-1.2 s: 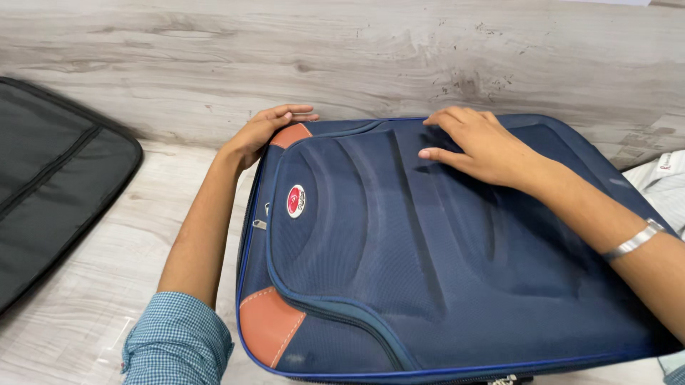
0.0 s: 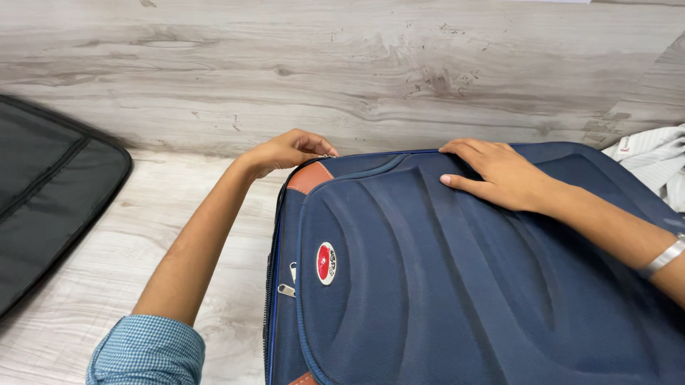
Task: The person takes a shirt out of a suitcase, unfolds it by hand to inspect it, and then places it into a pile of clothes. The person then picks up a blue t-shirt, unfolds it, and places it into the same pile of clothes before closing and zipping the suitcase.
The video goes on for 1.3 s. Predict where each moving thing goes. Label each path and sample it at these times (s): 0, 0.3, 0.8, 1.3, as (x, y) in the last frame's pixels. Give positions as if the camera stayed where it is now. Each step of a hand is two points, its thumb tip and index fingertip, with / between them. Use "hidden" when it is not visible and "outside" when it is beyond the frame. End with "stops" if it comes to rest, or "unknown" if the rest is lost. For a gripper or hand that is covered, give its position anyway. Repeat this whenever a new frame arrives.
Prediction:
right hand: (445, 180)/(444, 151) (431, 181)/(434, 160) (313, 209)/(319, 191) (305, 164)/(327, 180)

